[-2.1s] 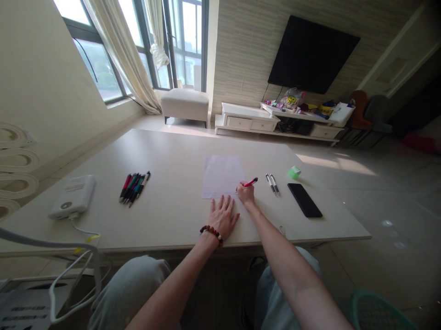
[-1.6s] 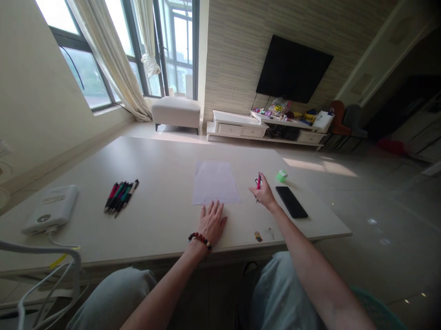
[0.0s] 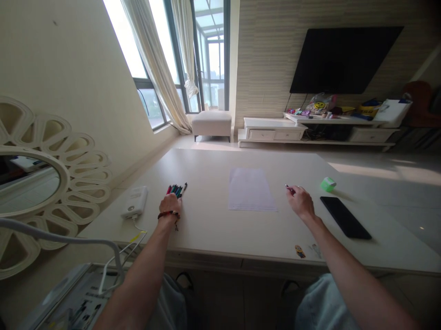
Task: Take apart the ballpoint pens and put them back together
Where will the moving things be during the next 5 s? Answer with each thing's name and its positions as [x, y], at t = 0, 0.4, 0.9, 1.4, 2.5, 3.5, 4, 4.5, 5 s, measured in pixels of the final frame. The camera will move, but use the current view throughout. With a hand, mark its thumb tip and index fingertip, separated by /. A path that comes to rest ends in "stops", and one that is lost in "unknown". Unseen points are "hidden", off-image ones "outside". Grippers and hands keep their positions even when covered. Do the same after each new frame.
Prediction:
white-barreled ballpoint pen: [183, 191] [218, 182] [248, 199] [248, 206] [244, 204] [240, 203] [246, 205] [245, 206] [243, 206]
black pen grip section with silver tip: [208, 194] [218, 193] hidden hidden [250, 205] [259, 194] [260, 188] [266, 198] [265, 218]
left hand: [181, 198]/[177, 200] [218, 193]/[217, 199] [244, 200]/[249, 196] [242, 206]/[246, 210] [239, 205]/[243, 208] [241, 204]/[243, 208] [250, 202]/[252, 208] [249, 203]/[250, 209] [248, 203]/[248, 208]
right hand: [289, 191]/[287, 190] [265, 191]/[259, 197] [251, 198]/[250, 204] [250, 208]/[249, 212] [249, 204]/[250, 205] [252, 199]/[254, 196] [257, 192]/[255, 187] [263, 201]/[263, 194] [262, 209]/[263, 202]

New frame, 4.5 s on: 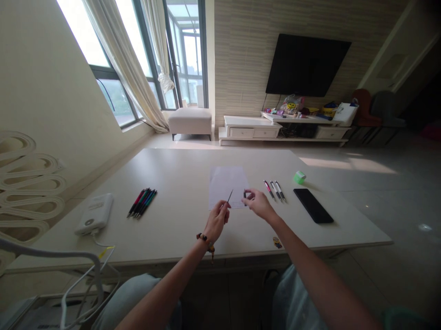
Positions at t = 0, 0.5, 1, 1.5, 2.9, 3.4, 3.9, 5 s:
white-barreled ballpoint pen: [225, 207] [223, 208] [226, 212] [218, 212] [220, 224] [222, 220] [222, 220] [221, 214]
black pen grip section with silver tip: [245, 197] [246, 217] stops
thin pen ink refill: [230, 196] [227, 195] [230, 201] [222, 200] [237, 219] [237, 219] [237, 219] [240, 192]
left hand: [229, 204]/[230, 209] [227, 204]/[228, 209] [229, 208]/[230, 214] [223, 209]/[224, 214] [225, 210]/[223, 214] [239, 300]/[237, 297] unknown
right hand: [243, 200]/[243, 193] [242, 208]/[243, 201] [238, 193]/[238, 196] [240, 214]/[241, 215] [245, 204]/[247, 205] [250, 307]/[243, 306] outside [236, 203]/[236, 204]

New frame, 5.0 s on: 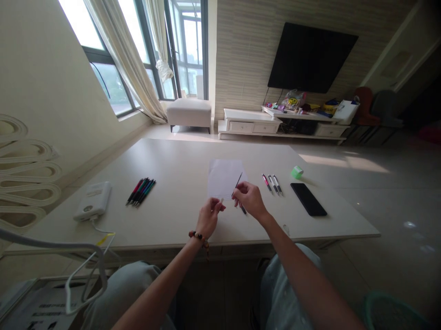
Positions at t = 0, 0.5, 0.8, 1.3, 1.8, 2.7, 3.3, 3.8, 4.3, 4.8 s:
black pen grip section with silver tip: [243, 209] [243, 209] [243, 209] [243, 209] [243, 209] [243, 209] [243, 209] [243, 209] [237, 184] [226, 196]
thin pen ink refill: [238, 183] [234, 185] [229, 194] [224, 192] [220, 190] [227, 196] [227, 196] [227, 198] [226, 199] hidden
right hand: [234, 193]/[233, 195] [231, 192]/[231, 194] [229, 191]/[229, 194] [224, 198]/[226, 201] [234, 205]/[234, 206] [233, 190]/[231, 190] [233, 191]/[231, 191] [232, 202]/[232, 195] [240, 181]/[238, 180] [230, 192]/[231, 190]

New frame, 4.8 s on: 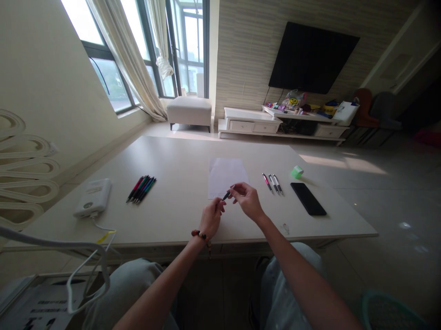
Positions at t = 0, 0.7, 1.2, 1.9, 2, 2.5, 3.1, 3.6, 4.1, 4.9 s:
white-barreled ballpoint pen: [221, 203] [222, 202] [222, 202] [224, 202] [224, 200] [226, 200] [225, 201] [240, 185] [271, 185] [264, 172]
black pen grip section with silver tip: [227, 194] [226, 197] [226, 196] [227, 197] [227, 195] [228, 194] [227, 195] [230, 190] [259, 195] [255, 175]
left hand: [223, 203]/[225, 207] [223, 203]/[225, 206] [223, 202]/[226, 205] [225, 202]/[229, 204] [226, 202]/[229, 204] [227, 202]/[230, 204] [224, 199]/[226, 200] [236, 204]/[239, 206] [249, 221]/[248, 222] [247, 214]/[248, 203]
right hand: [231, 191]/[232, 189] [229, 191]/[228, 192] [229, 190]/[229, 190] [230, 190]/[228, 189] [231, 190]/[228, 189] [231, 189]/[227, 190] [231, 190]/[229, 189] [246, 180]/[242, 181] [281, 174]/[279, 181] [265, 166]/[257, 168]

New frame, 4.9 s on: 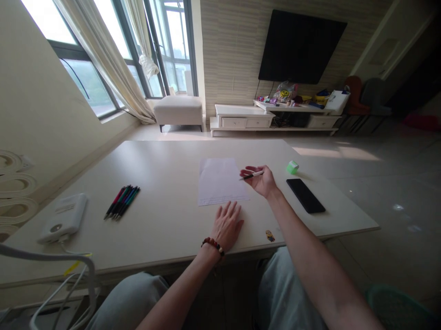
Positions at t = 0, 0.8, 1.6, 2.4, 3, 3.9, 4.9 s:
white-barreled ballpoint pen: [256, 174] [246, 180] [247, 174] [261, 180] stops
black pen grip section with silver tip: [247, 177] [239, 190] [252, 190] hidden hidden hidden hidden
green-barreled ballpoint pen: hidden hidden hidden hidden [131, 200] [215, 189] [211, 210]
left hand: [241, 220]/[242, 207] [242, 220]/[241, 206] [241, 220]/[241, 209] [172, 198]/[173, 198] [133, 206]/[129, 209] [210, 200]/[213, 184] [209, 211]/[212, 215]
right hand: [257, 165]/[249, 168] [239, 186]/[237, 192] [248, 181]/[252, 170] [266, 181]/[266, 178] [261, 179]/[259, 178] [223, 196]/[220, 208] [215, 211]/[216, 219]

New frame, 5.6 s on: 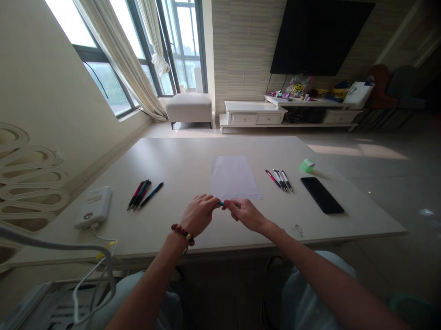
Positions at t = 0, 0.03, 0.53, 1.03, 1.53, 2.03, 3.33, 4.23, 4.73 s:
green-barreled ballpoint pen: [221, 204] [223, 204] [223, 202] [225, 201] [233, 203] [231, 212] [230, 219] [227, 220] [227, 219]
dark pen grip section with silver tip: hidden hidden [234, 202] [238, 197] [239, 189] [242, 182] [254, 210] [247, 212] [247, 212]
thin pen ink refill: hidden hidden hidden hidden hidden [237, 195] [232, 200] [227, 200] [232, 195]
left hand: [219, 205]/[222, 208] [219, 205]/[221, 208] [219, 204]/[221, 207] [224, 204]/[228, 207] [236, 201]/[240, 204] [236, 201]/[239, 208] [234, 206]/[235, 213] [230, 207]/[231, 213] [228, 206]/[230, 211]
right hand: [227, 205]/[223, 213] [226, 204]/[224, 212] [226, 204]/[226, 204] [230, 201]/[232, 197] [237, 195]/[236, 187] [241, 187]/[240, 177] [249, 202]/[250, 199] [242, 198]/[245, 204] [234, 192]/[234, 196]

